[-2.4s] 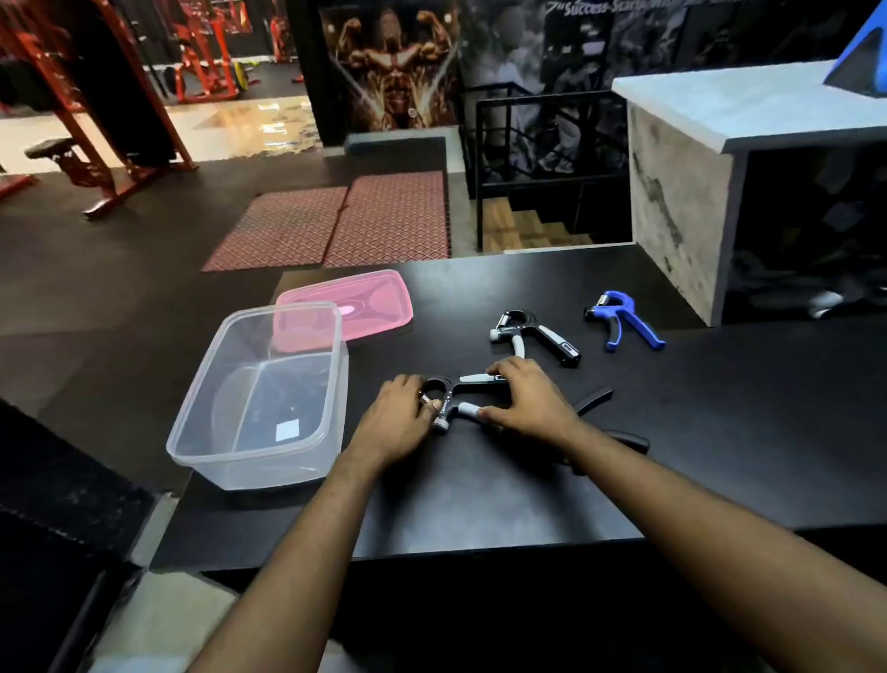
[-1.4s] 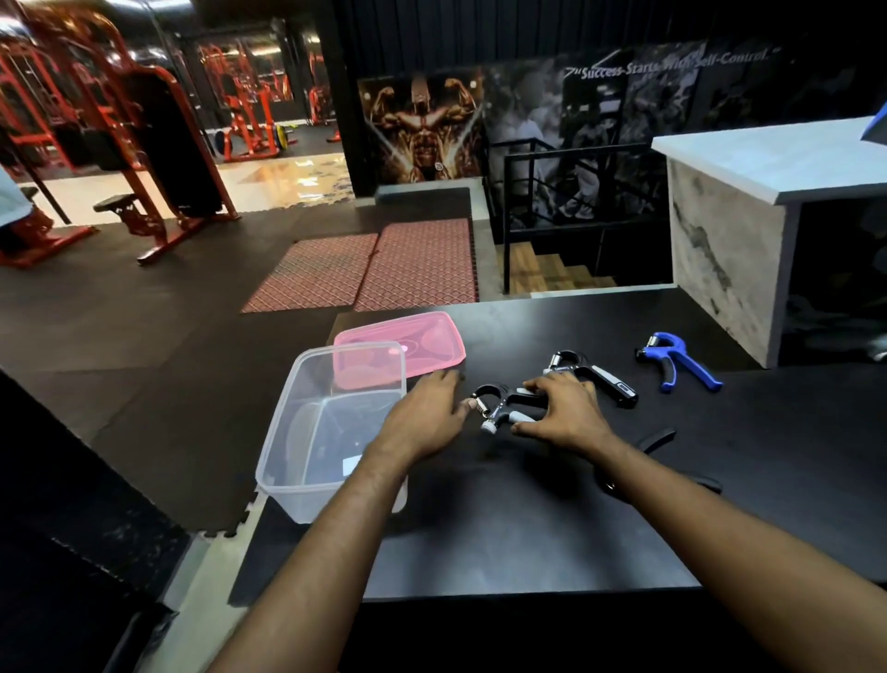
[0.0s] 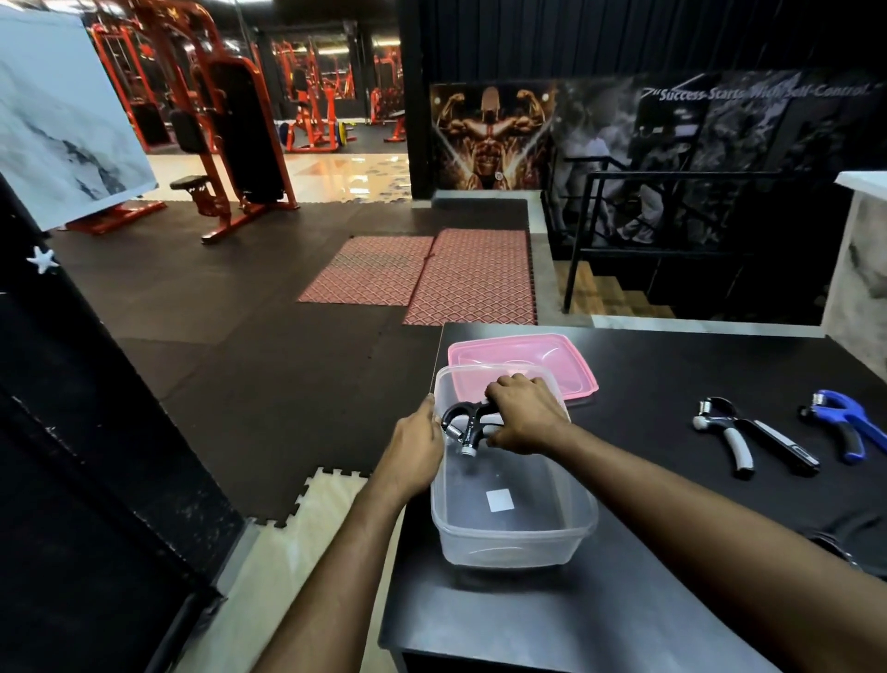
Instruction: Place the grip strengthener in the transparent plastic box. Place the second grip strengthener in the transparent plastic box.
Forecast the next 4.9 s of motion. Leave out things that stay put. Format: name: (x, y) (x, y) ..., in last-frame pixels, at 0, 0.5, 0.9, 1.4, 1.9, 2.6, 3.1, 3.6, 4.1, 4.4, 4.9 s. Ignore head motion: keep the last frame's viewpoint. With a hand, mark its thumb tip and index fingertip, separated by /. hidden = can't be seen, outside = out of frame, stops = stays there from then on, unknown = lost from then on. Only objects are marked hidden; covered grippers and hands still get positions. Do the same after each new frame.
black and gray grip strengthener: (746, 433) (746, 433) (746, 433) (746, 433) (746, 433) (745, 430) (740, 400) (614, 367) (511, 442) (499, 505) (489, 505)
left hand: (437, 414)/(448, 403) (435, 416)/(441, 401) (438, 415)/(445, 406) (504, 402)/(498, 375) (656, 428)/(644, 401) (685, 470)/(661, 438) (671, 426)/(650, 406) (526, 391)/(515, 374) (439, 436)/(448, 425) stops
right hand: (486, 438)/(494, 403) (491, 450)/(493, 419) (492, 452)/(498, 406) (558, 394)/(559, 386) (685, 433)/(687, 424) (726, 441)/(779, 436) (731, 413)/(765, 407) (616, 389)/(637, 368) (513, 467)/(531, 425) (516, 514)/(520, 478) (514, 511)/(510, 483)

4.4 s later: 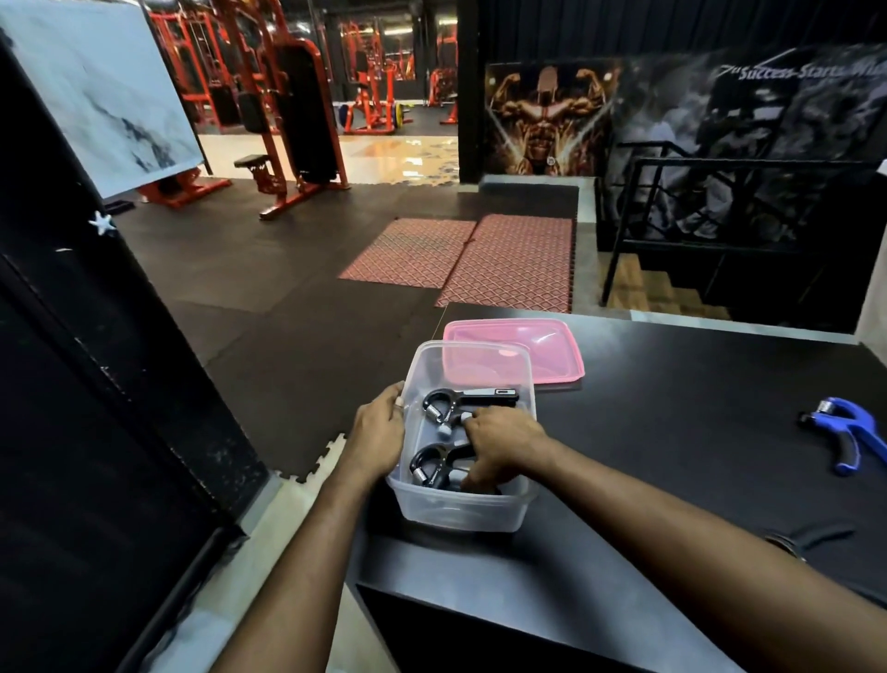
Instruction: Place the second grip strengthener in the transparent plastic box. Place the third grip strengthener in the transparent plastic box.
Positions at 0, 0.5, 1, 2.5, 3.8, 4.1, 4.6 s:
all-black grip strengthener: (814, 552) (814, 552) (814, 552) (701, 465) (460, 401) stops
left hand: (396, 401)/(413, 386) (399, 398)/(413, 386) (519, 375)/(524, 356) (611, 394)/(619, 388) (406, 393)/(413, 394) (403, 392)/(409, 381) (559, 394)/(561, 369)
right hand: (464, 477)/(478, 447) (468, 476)/(471, 451) (568, 388)/(566, 381) (708, 488)/(721, 439) (464, 413)/(479, 390) (473, 394)/(481, 375) (615, 376)/(622, 369)

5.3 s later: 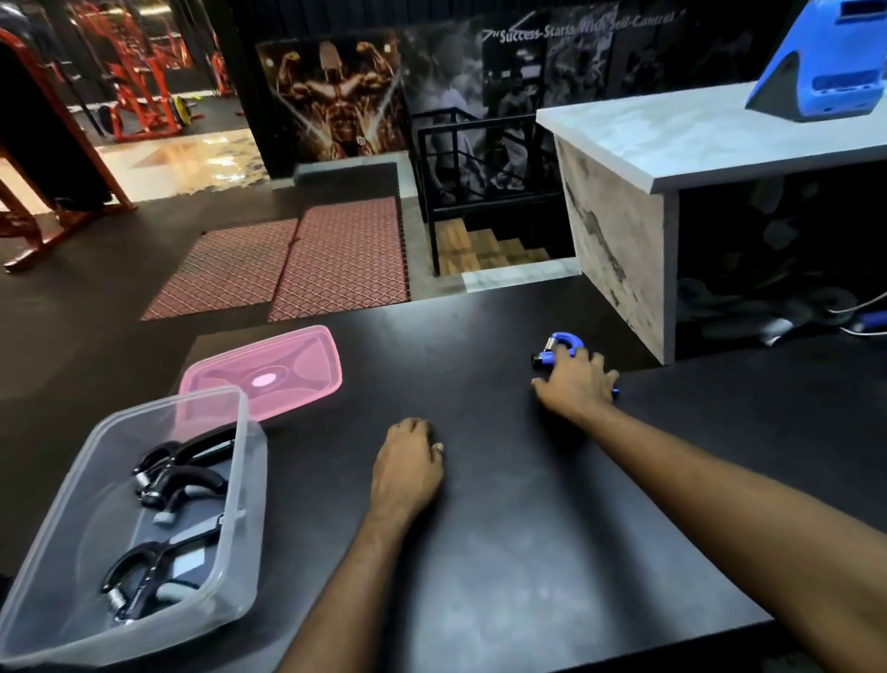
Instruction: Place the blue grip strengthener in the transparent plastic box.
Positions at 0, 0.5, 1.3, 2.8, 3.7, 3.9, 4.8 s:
blue grip strengthener: (568, 358) (526, 351) (240, 381) (160, 568) (389, 467) stops
left hand: (435, 444)/(429, 434) (409, 423)/(402, 413) (76, 501)/(81, 476) (49, 517)/(61, 479) stops
right hand: (535, 383)/(557, 355) (516, 369)/(530, 344) (237, 404)/(238, 375) (182, 588)/(145, 523) (148, 538)/(149, 501) (177, 497)/(179, 442) (179, 482)/(179, 439)

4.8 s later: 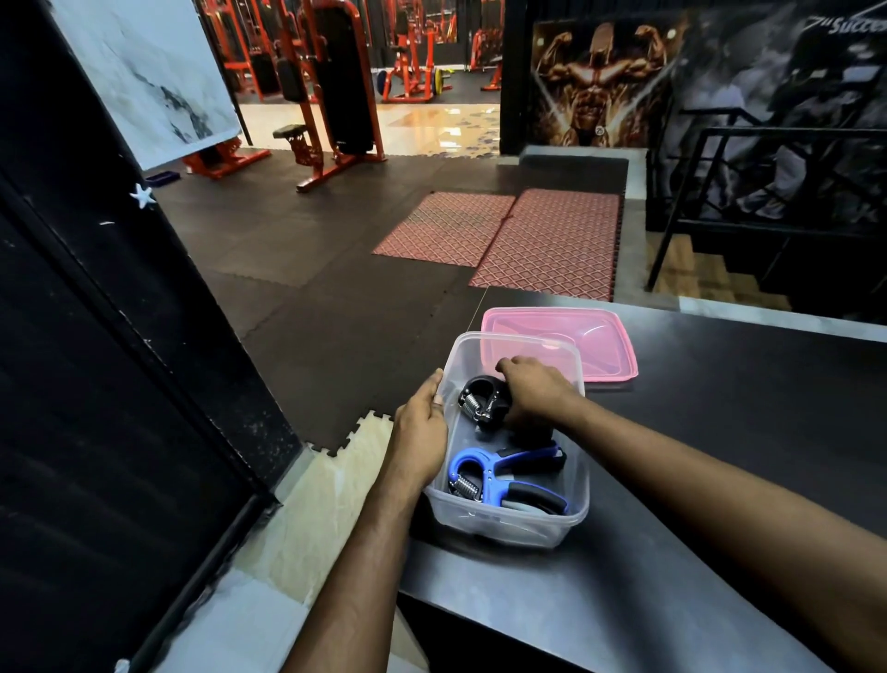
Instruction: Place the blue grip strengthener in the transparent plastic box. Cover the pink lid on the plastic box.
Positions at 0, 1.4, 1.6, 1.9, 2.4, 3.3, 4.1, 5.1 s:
all-black grip strengthener: (496, 404) (710, 413) (710, 413) (710, 413) (710, 413) (710, 413) hidden hidden
transparent plastic box: (510, 438) (689, 452) (688, 450) (684, 482) stops
pink plastic lid: (559, 344) (559, 344) (559, 344) (559, 344) (559, 344) (546, 314) (725, 383) (733, 427)
left hand: (433, 399)/(438, 371) (650, 419)/(661, 368) (664, 414)/(673, 367) (642, 375)/(642, 354) (493, 355)/(500, 355) (464, 346)/(469, 343) (655, 349)/(653, 326) (661, 371)/(659, 354)
right hand: (505, 408)/(505, 372) (812, 414)/(793, 405) (817, 409)/(802, 402) (775, 370)/(800, 361) (574, 339)/(574, 339) (558, 326)/(553, 323) (835, 399)/(835, 365) (818, 419)/(828, 395)

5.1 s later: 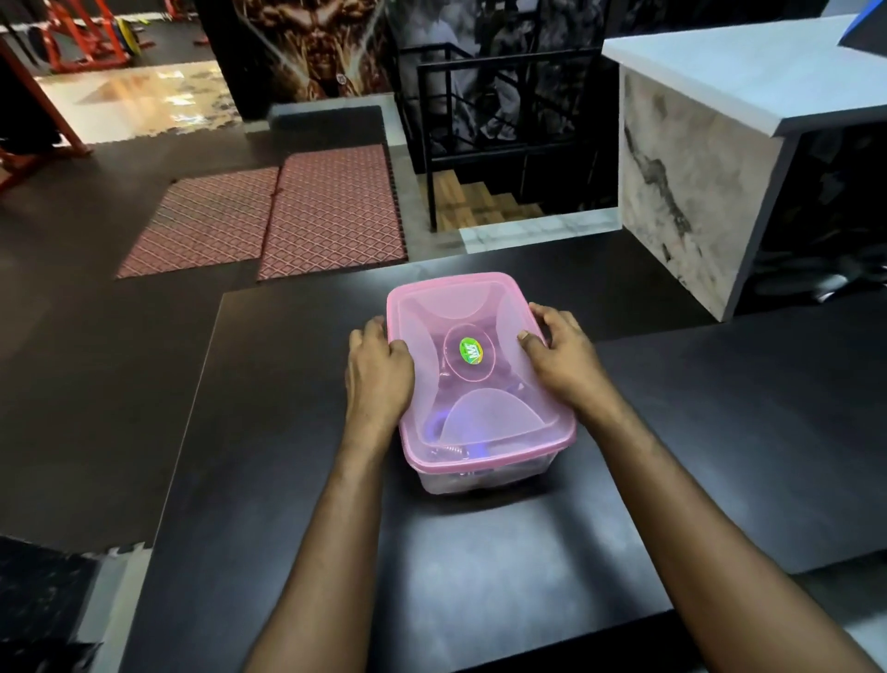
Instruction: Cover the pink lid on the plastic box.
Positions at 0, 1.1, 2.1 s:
left hand: (389, 343)/(388, 322) (401, 279)/(402, 287) (395, 283)/(400, 293)
right hand: (524, 333)/(528, 308) (490, 269)/(491, 277) (483, 272)/(478, 278)

